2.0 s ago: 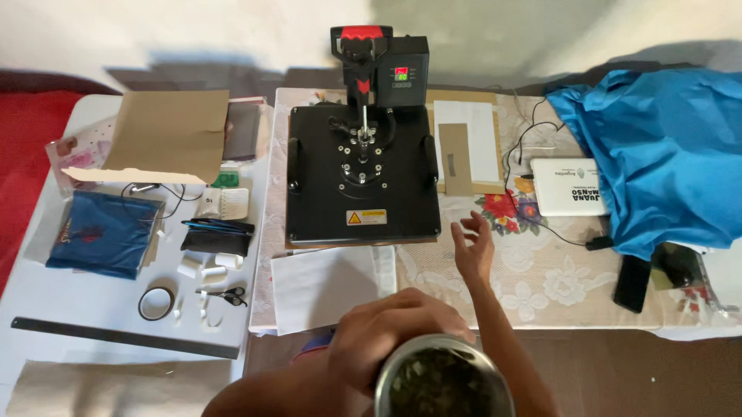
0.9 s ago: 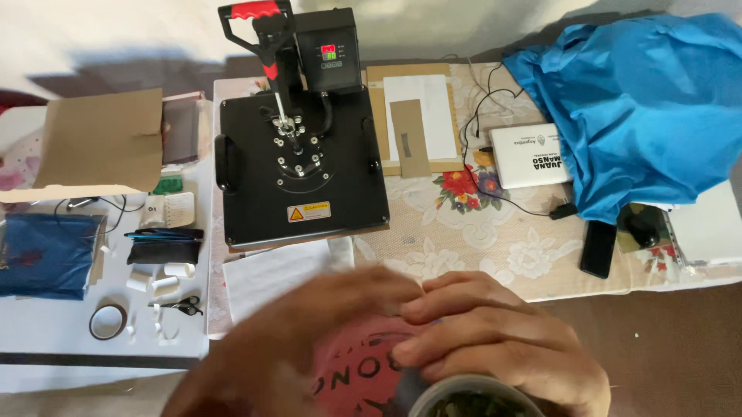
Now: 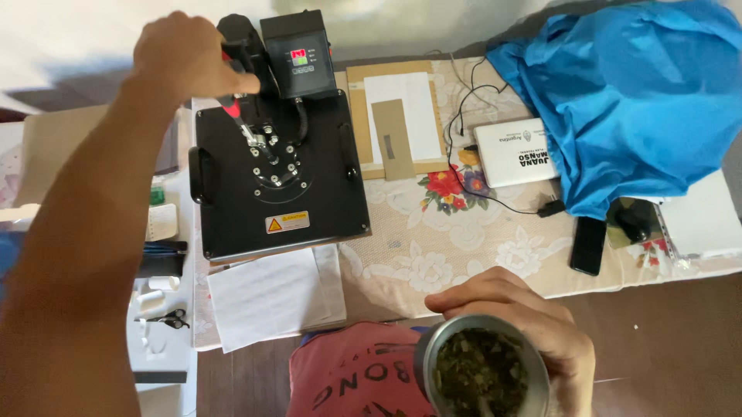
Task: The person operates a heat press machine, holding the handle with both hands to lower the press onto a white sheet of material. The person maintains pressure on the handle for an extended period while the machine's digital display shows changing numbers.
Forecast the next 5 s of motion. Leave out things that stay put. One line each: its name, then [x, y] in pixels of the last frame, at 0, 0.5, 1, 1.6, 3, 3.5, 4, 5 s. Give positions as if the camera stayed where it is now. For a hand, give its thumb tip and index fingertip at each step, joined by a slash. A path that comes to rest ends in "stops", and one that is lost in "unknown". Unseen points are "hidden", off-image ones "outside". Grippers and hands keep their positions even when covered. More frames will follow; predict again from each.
black metal mate cup with yerba: [480, 368] [477, 366] [484, 369] [480, 357] [346, 293] [415, 334] [408, 342] [390, 336]
black and red heat press lever handle: [230, 72] [254, 124] [267, 162] [270, 198] [278, 201] stops
left hand: [253, 86]/[203, 79] [271, 132]/[231, 142] [279, 162]/[247, 179] [290, 184]/[253, 204] [283, 197]/[281, 215] stops
right hand: [465, 381]/[437, 320] [463, 379]/[437, 319] [474, 369]/[444, 325] [480, 346]/[438, 326] [338, 273]/[329, 273] [434, 330]/[412, 297] [462, 353]/[448, 342] [381, 334]/[365, 293]

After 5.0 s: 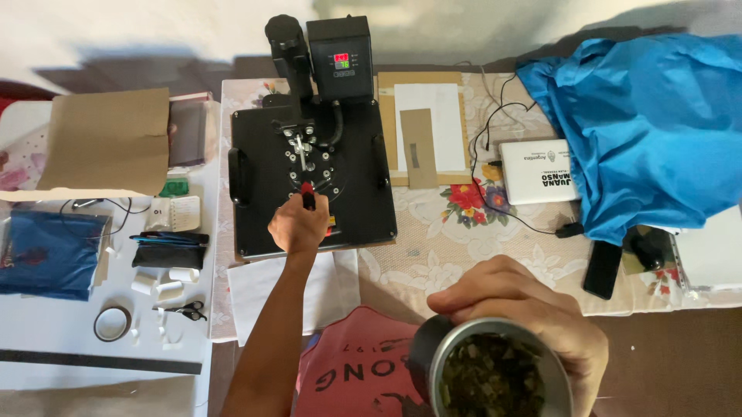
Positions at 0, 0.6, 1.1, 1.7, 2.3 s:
black metal mate cup with yerba: [492, 371] [464, 382] [459, 389] [445, 380] [595, 282]
right hand: [498, 374]/[451, 322] [469, 370]/[429, 345] [468, 384]/[422, 357] [443, 375]/[402, 361] [598, 400]/[569, 363]

